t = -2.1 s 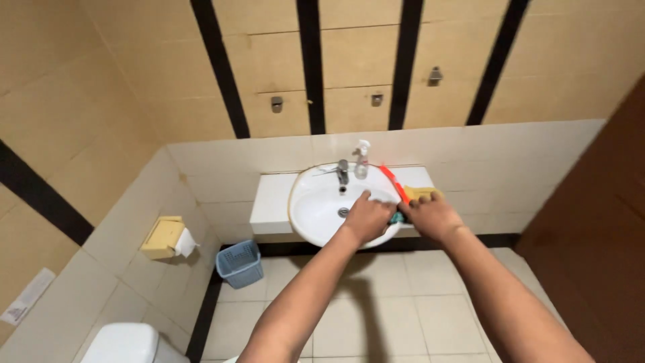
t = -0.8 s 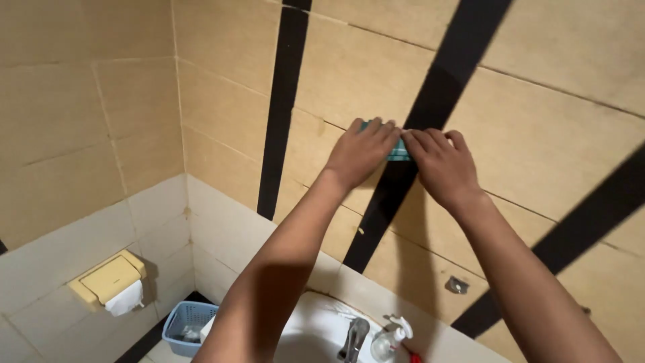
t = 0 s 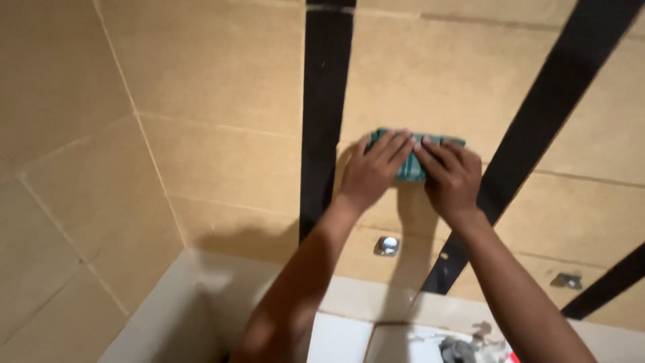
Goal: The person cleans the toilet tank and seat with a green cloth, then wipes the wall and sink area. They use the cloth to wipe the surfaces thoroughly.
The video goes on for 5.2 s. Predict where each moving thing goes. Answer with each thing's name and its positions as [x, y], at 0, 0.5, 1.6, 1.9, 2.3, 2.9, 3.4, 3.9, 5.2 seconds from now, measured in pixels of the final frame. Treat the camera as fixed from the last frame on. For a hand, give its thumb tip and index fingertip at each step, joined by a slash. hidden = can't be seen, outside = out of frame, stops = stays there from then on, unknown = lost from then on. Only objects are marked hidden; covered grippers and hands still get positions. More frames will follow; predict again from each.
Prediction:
green plaid cloth: [414, 156] [393, 70] [376, 246] [379, 244] [377, 253] [347, 294] [353, 343] [357, 346] [347, 357]
left hand: [394, 160]/[410, 139] [361, 83]/[389, 46] [366, 251]/[377, 236] [367, 248]/[378, 234] [368, 258]/[376, 246] [339, 301]/[347, 290] [339, 347]/[346, 335] [343, 354]/[347, 334] [334, 362]/[346, 338]
right hand: [435, 166]/[417, 146] [419, 89]/[399, 59] [393, 260]/[380, 238] [394, 254]/[380, 232] [393, 274]/[379, 247] [361, 308]/[350, 288] [362, 359]/[356, 339] outside/[362, 342] outside/[354, 357]

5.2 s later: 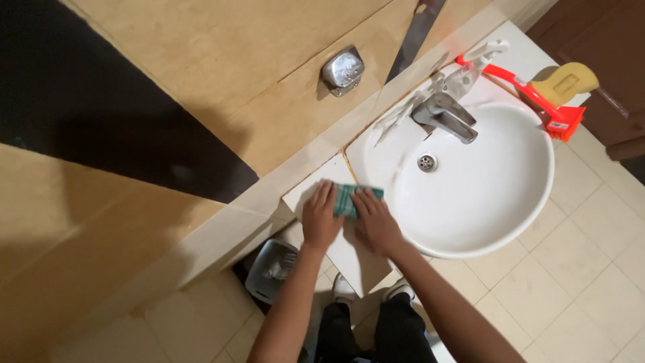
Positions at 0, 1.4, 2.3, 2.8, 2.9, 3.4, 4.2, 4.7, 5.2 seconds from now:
green plaid cloth: [349, 200] [343, 214] [345, 219] [347, 224] [347, 226] [347, 226] [329, 186] [356, 219] [350, 227]
left hand: [341, 213]/[334, 186] [331, 225]/[330, 195] [335, 236]/[334, 200] [335, 236]/[340, 203] [335, 236]/[338, 203] [337, 238]/[339, 207] [320, 199]/[315, 172] [326, 197]/[320, 178] [325, 198]/[318, 179]
right hand: [355, 231]/[354, 194] [341, 250]/[347, 209] [339, 262]/[350, 218] [344, 260]/[351, 222] [342, 262]/[350, 222] [342, 261]/[351, 223] [332, 207]/[336, 180] [356, 234]/[359, 210] [343, 245]/[346, 218]

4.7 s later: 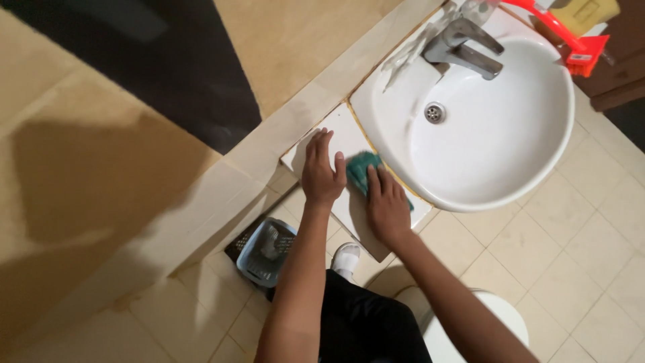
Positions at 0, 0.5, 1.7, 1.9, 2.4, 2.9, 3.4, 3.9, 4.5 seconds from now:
green plaid cloth: [371, 177] [366, 186] [384, 204] [416, 171] [403, 111] [375, 180] [346, 132] [382, 199] [370, 224]
left hand: [339, 152]/[330, 131] [339, 153]/[328, 131] [344, 154]/[337, 135] [348, 156]/[341, 138] [350, 155]/[342, 137] [346, 156]/[339, 137] [345, 154]/[320, 130] [372, 196]/[374, 175] [363, 243]/[374, 220]
right hand: [373, 195]/[375, 167] [360, 208]/[361, 176] [390, 225]/[388, 195] [423, 202]/[426, 168] [405, 130]/[403, 101] [382, 200]/[372, 174] [343, 160]/[340, 128] [378, 224]/[374, 192] [367, 259]/[365, 233]

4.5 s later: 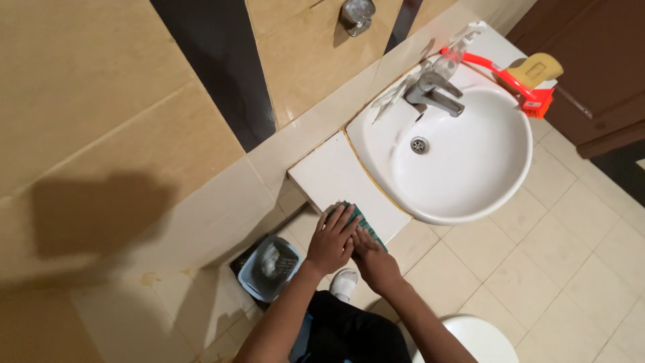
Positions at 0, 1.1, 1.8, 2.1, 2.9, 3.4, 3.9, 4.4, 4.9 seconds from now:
green plaid cloth: [357, 225] [355, 170] [391, 228] [391, 222] [365, 218] [344, 179] [359, 213] [371, 217] [379, 200]
left hand: [350, 239]/[359, 220] [347, 176]/[351, 155] [384, 236]/[388, 212] [384, 232]/[386, 208] [357, 226]/[359, 205] [335, 184]/[333, 163] [351, 219]/[351, 198] [364, 223]/[366, 199] [370, 209]/[370, 185]
right hand: [354, 257]/[353, 234] [352, 197]/[351, 174] [389, 265]/[387, 231] [390, 251]/[387, 225] [362, 248]/[360, 223] [346, 203]/[337, 181] [353, 252]/[354, 219] [361, 248]/[368, 219] [366, 233]/[372, 204]

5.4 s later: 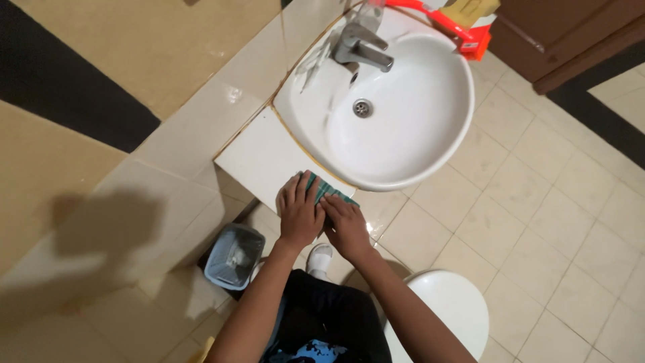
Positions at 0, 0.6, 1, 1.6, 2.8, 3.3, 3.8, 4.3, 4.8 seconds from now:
green plaid cloth: [326, 196] [338, 145] [345, 150] [343, 113] [358, 161] [347, 152] [345, 152] [347, 151] [367, 151]
left hand: [321, 201]/[316, 177] [306, 142]/[304, 123] [322, 139]/[322, 116] [324, 135]/[322, 112] stops
right hand: [327, 223]/[322, 198] [347, 166]/[347, 152] [355, 171]/[357, 155] [340, 127]/[342, 126] [373, 174]/[369, 169] [354, 166]/[356, 163] [355, 167]/[351, 163] [357, 172]/[355, 166] [372, 173]/[371, 171]

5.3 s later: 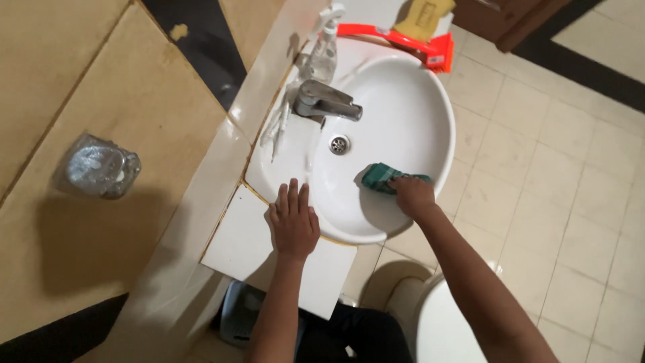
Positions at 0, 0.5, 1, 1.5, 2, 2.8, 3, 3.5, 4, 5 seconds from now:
green plaid cloth: [388, 179] [334, 197] [335, 145] [333, 184] [380, 186] [333, 207] [335, 208] [323, 155] [325, 168] [350, 217]
right hand: [396, 191]/[390, 188] [345, 219]/[337, 205] [346, 157]/[344, 152] [350, 200]/[337, 191] [392, 199]/[393, 198] [342, 228]/[342, 220] [342, 222]/[345, 217] [321, 169]/[322, 163] [329, 181]/[325, 168] [367, 233]/[360, 220]

